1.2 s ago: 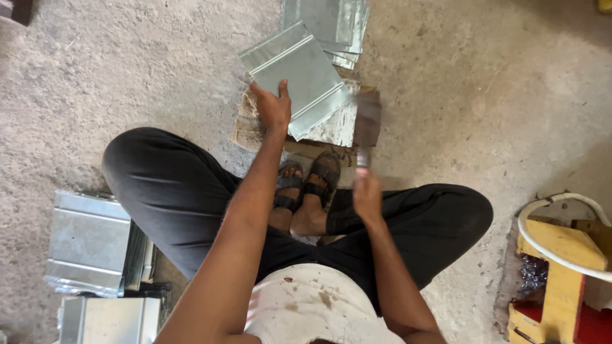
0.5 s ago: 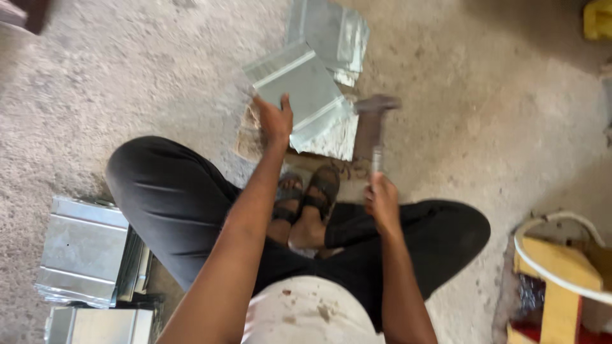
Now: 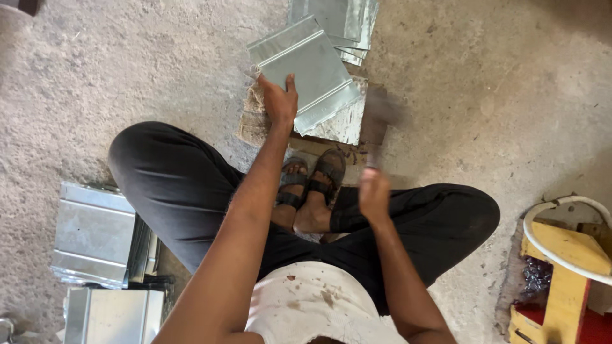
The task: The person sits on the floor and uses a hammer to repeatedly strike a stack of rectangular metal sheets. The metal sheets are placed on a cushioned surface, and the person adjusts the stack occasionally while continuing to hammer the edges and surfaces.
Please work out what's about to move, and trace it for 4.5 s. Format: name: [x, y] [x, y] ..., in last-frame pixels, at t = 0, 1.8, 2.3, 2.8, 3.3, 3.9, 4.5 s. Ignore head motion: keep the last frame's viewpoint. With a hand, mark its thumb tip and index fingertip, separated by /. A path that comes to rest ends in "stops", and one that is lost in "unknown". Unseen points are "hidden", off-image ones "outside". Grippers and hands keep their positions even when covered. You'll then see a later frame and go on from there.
ball-peen hammer: [375, 153] [364, 157] [541, 227] [492, 150] [359, 144] [344, 149] [363, 159]
ribbed rectangular metal sheet: [304, 75] [313, 71] [315, 70] [315, 71] [314, 70] [317, 69] [313, 73]
left hand: [292, 77]/[260, 72] [300, 68]/[270, 59] [301, 67]/[270, 62] [301, 66]/[275, 61] [301, 66]/[277, 62] [302, 64]/[278, 59] [298, 67]/[272, 61]
right hand: [367, 168]/[370, 174] [356, 180]/[356, 190] [444, 218]/[424, 196] [432, 197]/[413, 194] [368, 178]/[358, 188] [353, 176]/[348, 187] [361, 174]/[355, 181]

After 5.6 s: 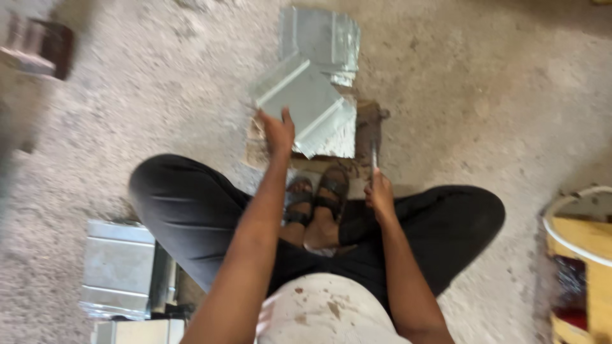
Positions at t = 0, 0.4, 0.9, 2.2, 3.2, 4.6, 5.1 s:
ball-peen hammer: [375, 155] [382, 152] [369, 146] [384, 157] [350, 175] [368, 162] [350, 164]
ribbed rectangular metal sheet: [301, 104] [316, 110] [310, 118] [321, 123] [322, 101] stops
left hand: [288, 110]/[261, 110] [303, 160]/[288, 146] [290, 121]/[263, 108] [305, 121]/[280, 108] [307, 93]/[287, 94] stops
right hand: [377, 169]/[371, 182] [375, 165]/[370, 170] [364, 163]/[365, 166] [386, 160]/[373, 165] [348, 172]/[345, 172] [361, 165]/[359, 168] [350, 158]/[352, 161]

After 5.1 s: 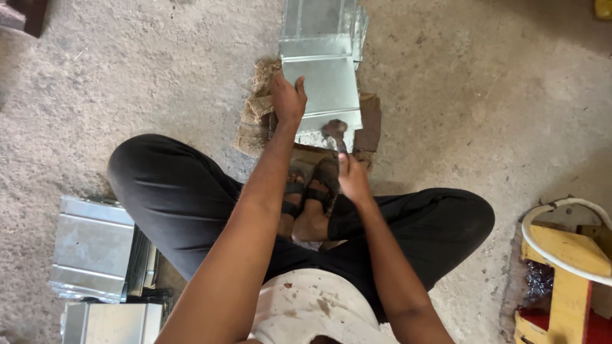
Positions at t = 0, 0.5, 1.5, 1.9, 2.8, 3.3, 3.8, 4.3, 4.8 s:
ball-peen hammer: [343, 158] [369, 153] [365, 156] [374, 151] [375, 167] [375, 158] [353, 162] [356, 167] [367, 161]
ribbed rectangular metal sheet: [320, 84] [320, 85] [316, 92] [317, 90] [306, 120] [299, 116] [305, 100] [305, 97] [310, 93]
left hand: [303, 77]/[284, 75] [300, 79]/[283, 76] [296, 85]/[278, 80] [294, 85]/[277, 80] [303, 169]/[282, 161] [279, 106]/[249, 92] [285, 96]/[254, 83] [288, 100]/[266, 93] [293, 93]/[262, 87]
right hand: [345, 151]/[345, 154] [365, 154]/[358, 165] [364, 157]/[360, 167] [372, 153]/[364, 164] [368, 156]/[367, 164] [369, 159]/[375, 152] [347, 165]/[357, 148] [355, 178]/[352, 178] [375, 178]/[362, 183]

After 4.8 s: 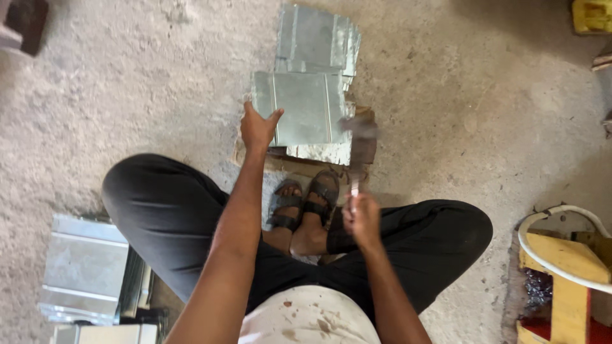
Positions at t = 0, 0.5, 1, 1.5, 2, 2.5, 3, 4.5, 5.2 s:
ball-peen hammer: [357, 177] [381, 181] [560, 257] [422, 139] [347, 167] [537, 267] [537, 165] [568, 223] [555, 218]
ribbed rectangular metal sheet: [298, 109] [299, 105] [300, 106] [300, 106] [300, 103] [302, 107] [305, 107] [305, 117] [303, 120]
right hand: [364, 194]/[352, 199] [374, 198]/[365, 197] [522, 254]/[474, 221] [414, 175]/[404, 187] [354, 179]/[352, 186] [467, 237]/[447, 207] [470, 187]/[455, 180] [518, 224]/[489, 196] [491, 210]/[466, 188]

